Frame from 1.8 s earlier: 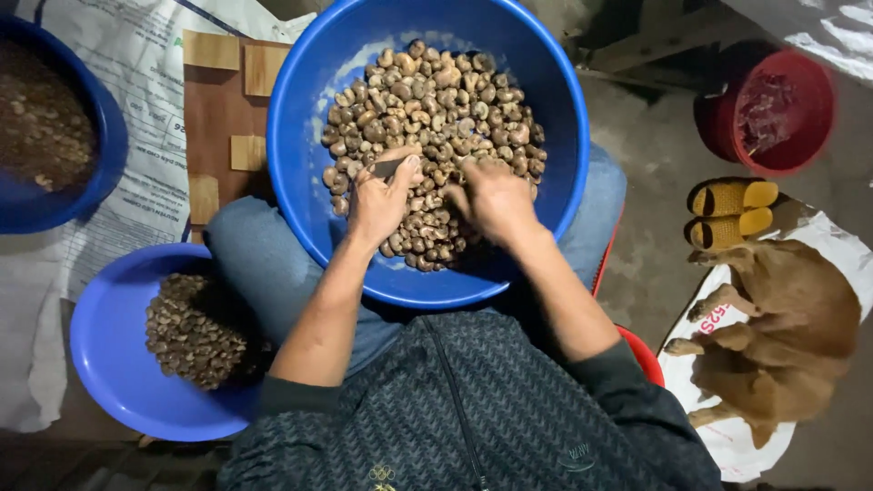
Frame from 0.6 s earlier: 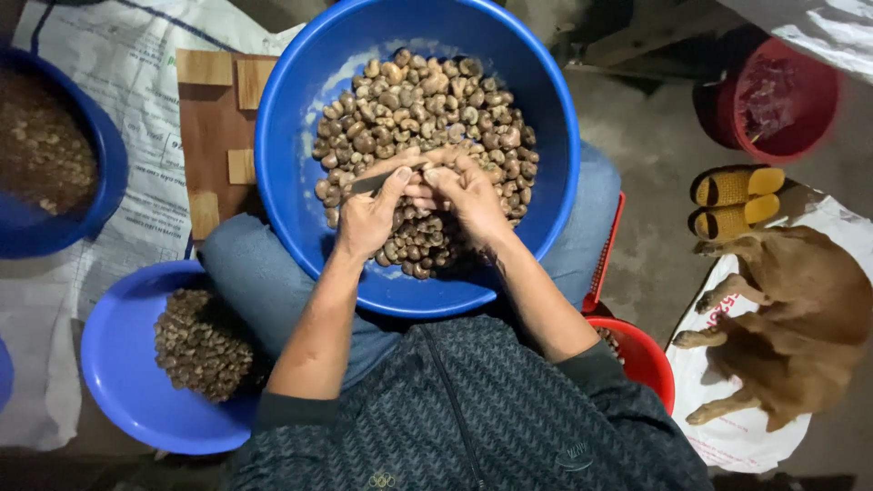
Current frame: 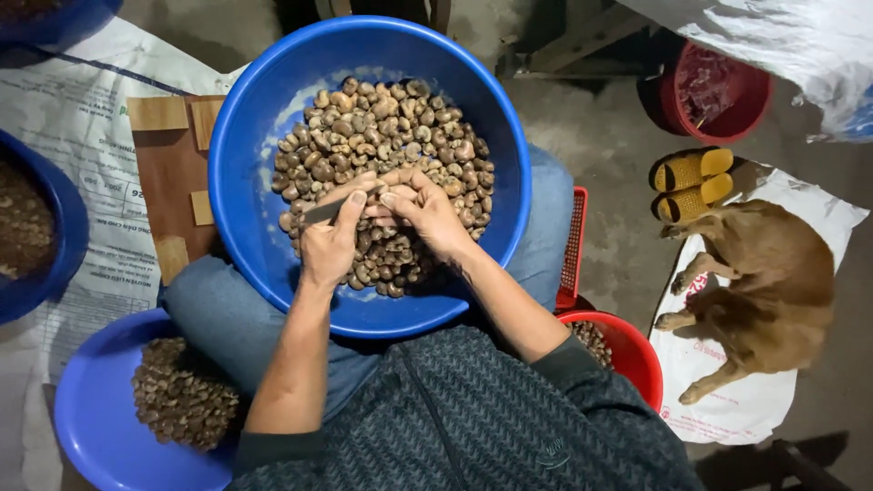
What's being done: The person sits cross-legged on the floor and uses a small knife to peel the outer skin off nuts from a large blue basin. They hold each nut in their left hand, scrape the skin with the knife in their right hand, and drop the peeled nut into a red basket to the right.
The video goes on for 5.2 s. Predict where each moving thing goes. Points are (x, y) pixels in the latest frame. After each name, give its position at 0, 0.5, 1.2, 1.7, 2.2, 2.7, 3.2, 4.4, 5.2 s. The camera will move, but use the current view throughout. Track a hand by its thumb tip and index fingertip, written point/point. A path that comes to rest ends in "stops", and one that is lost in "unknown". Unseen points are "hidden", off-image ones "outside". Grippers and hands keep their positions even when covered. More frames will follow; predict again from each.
left hand: (362, 195)/(371, 187) (357, 193)/(369, 185) (364, 197)/(376, 188) (341, 189)/(357, 185) (338, 189)/(356, 184) (344, 190)/(354, 182) (344, 189)/(355, 179) (364, 194)/(375, 183) (354, 193)/(366, 179)
right hand: (386, 197)/(385, 178) (390, 198)/(389, 177) (388, 202)/(394, 171) (592, 250)/(599, 246) (601, 299)/(619, 287) (393, 214)/(395, 192) (396, 221)/(396, 212) (382, 193)/(379, 169) (384, 196)/(375, 175)

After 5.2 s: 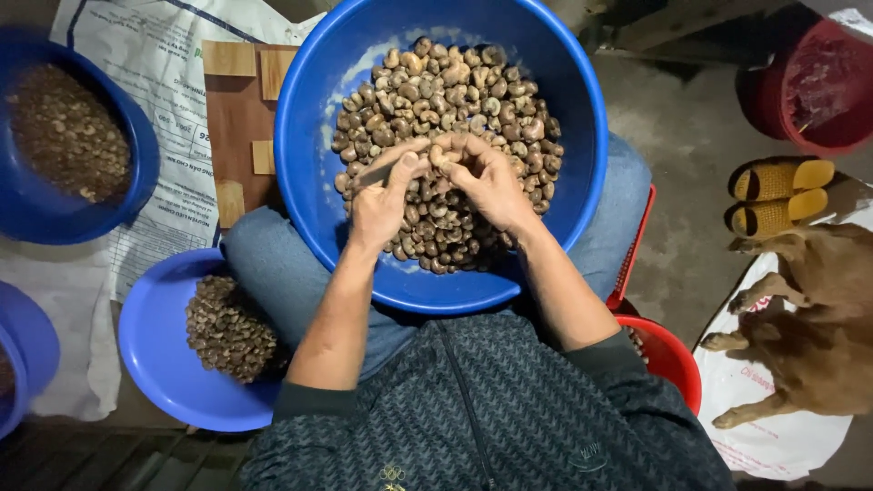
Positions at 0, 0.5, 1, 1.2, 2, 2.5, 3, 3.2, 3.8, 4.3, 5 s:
small dark knife: (379, 175) (394, 179) (394, 178) (397, 177) (377, 176) (373, 167) (380, 170) (387, 168) (382, 173) (381, 174) (368, 172)
left hand: (415, 158)/(428, 144) (427, 167)/(436, 153) (426, 166)/(436, 156) (433, 167)/(441, 158) (410, 157)/(425, 150) (398, 151)/(414, 143) (404, 158)/(416, 150) (412, 157)/(420, 147) (416, 158)/(426, 142) (421, 158)/(431, 144) (409, 156)/(426, 142)
right hand: (443, 165)/(437, 141) (434, 166)/(434, 137) (437, 176)/(442, 149) (442, 176)/(443, 151) (505, 153)/(501, 137) (633, 343)/(646, 345) (592, 201)/(582, 184) (489, 179)/(486, 158) (446, 140)/(439, 140) (431, 158)/(426, 141) (437, 159)/(431, 141)

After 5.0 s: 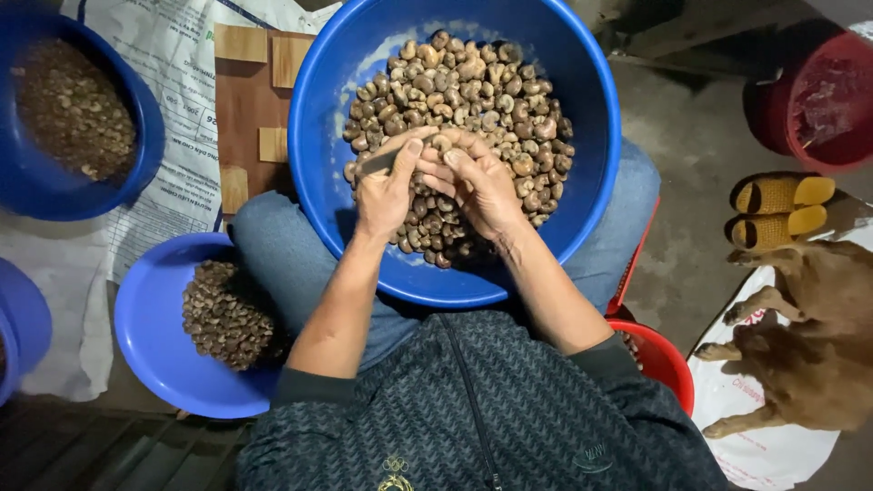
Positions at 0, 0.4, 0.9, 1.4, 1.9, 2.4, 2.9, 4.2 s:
small dark knife: (385, 161) (399, 166) (394, 164) (400, 170) (385, 163) (374, 161) (388, 155) (384, 160)
brown cashew nut: (441, 143) (445, 151) (452, 148) (453, 150) (531, 168) hidden hidden hidden
left hand: (426, 147)/(444, 133) (434, 154)/(446, 143) (430, 150)/(443, 138) (440, 158)/(450, 148) (417, 147)/(431, 139) (401, 141)/(415, 133) (412, 150)/(420, 137) (418, 143)/(429, 130)
right hand: (453, 152)/(447, 134) (452, 158)/(454, 137) (455, 157)/(460, 136) (449, 158)/(462, 128) (525, 178)/(538, 158) (627, 341)/(637, 345) (639, 203)/(636, 192) (450, 153)/(450, 138)

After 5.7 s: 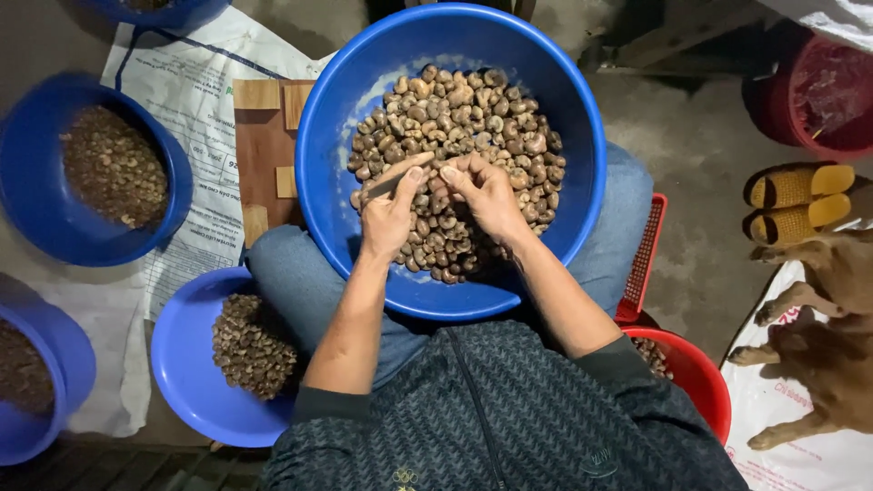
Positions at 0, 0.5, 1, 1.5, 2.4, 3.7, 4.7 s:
right hand: (447, 171)/(444, 170) (448, 167)/(436, 183) (456, 168)/(437, 178) (446, 188)/(449, 189) (653, 296)/(668, 314) (465, 184)/(476, 175) (454, 177)/(448, 158)

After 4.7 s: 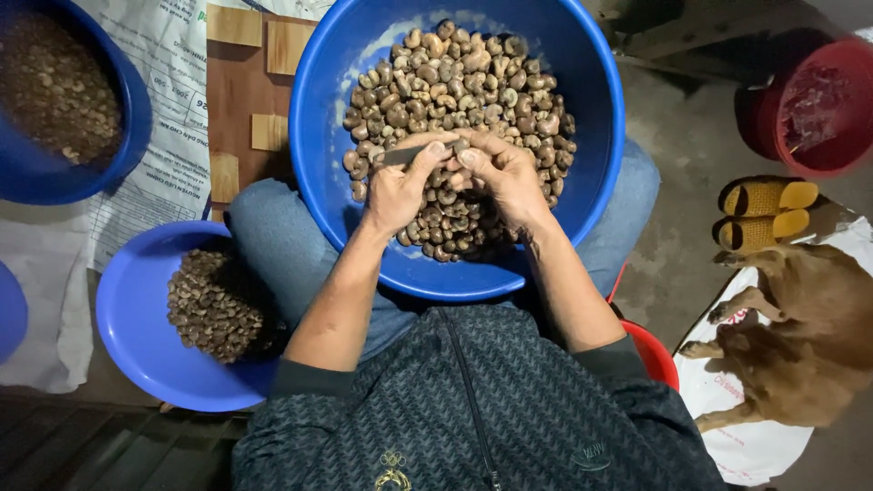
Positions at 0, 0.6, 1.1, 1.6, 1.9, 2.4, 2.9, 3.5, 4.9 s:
left hand: (445, 146)/(456, 138) (437, 144)/(452, 136) (442, 149)/(455, 140) (436, 146)/(448, 136) (443, 147)/(453, 138) (450, 148)/(460, 143) (452, 149)/(465, 137) (431, 140)/(439, 131) (441, 151)/(450, 140)
right hand: (467, 153)/(461, 130) (466, 156)/(459, 129) (473, 150)/(467, 122) (466, 156)/(462, 124) (455, 166)/(462, 132) (454, 162)/(461, 132) (469, 153)/(461, 125) (654, 189)/(678, 166) (498, 163)/(504, 138)

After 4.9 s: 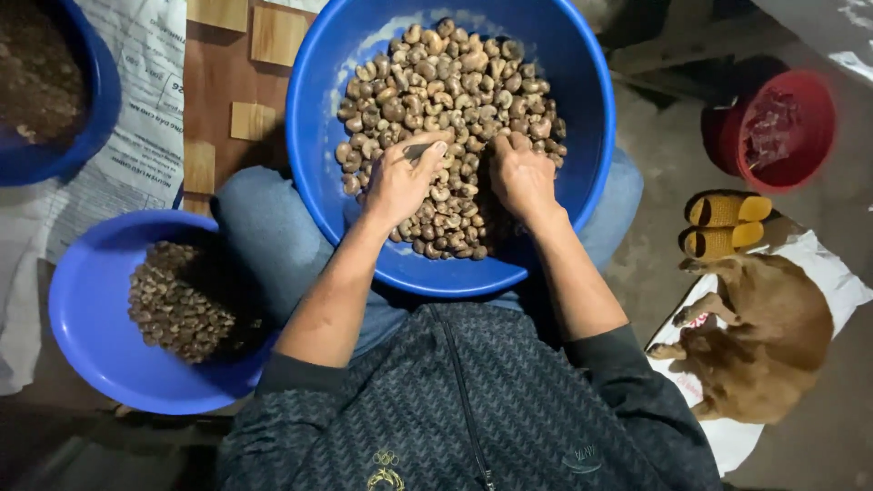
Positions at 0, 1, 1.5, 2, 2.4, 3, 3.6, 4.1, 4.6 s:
left hand: (446, 145)/(455, 136) (458, 143)/(470, 134) (464, 148)/(472, 140) (458, 142)/(468, 136) (452, 142)/(465, 136) (456, 143)/(469, 133) (460, 146)/(471, 135) (446, 142)/(458, 134) (442, 133)/(450, 122)
right hand: (495, 162)/(502, 139) (482, 148)/(472, 138) (475, 150)/(478, 134) (467, 154)/(479, 129) (467, 153)/(475, 137) (482, 149)/(470, 134) (480, 147)/(471, 138) (492, 142)/(484, 138) (643, 260)/(644, 267)

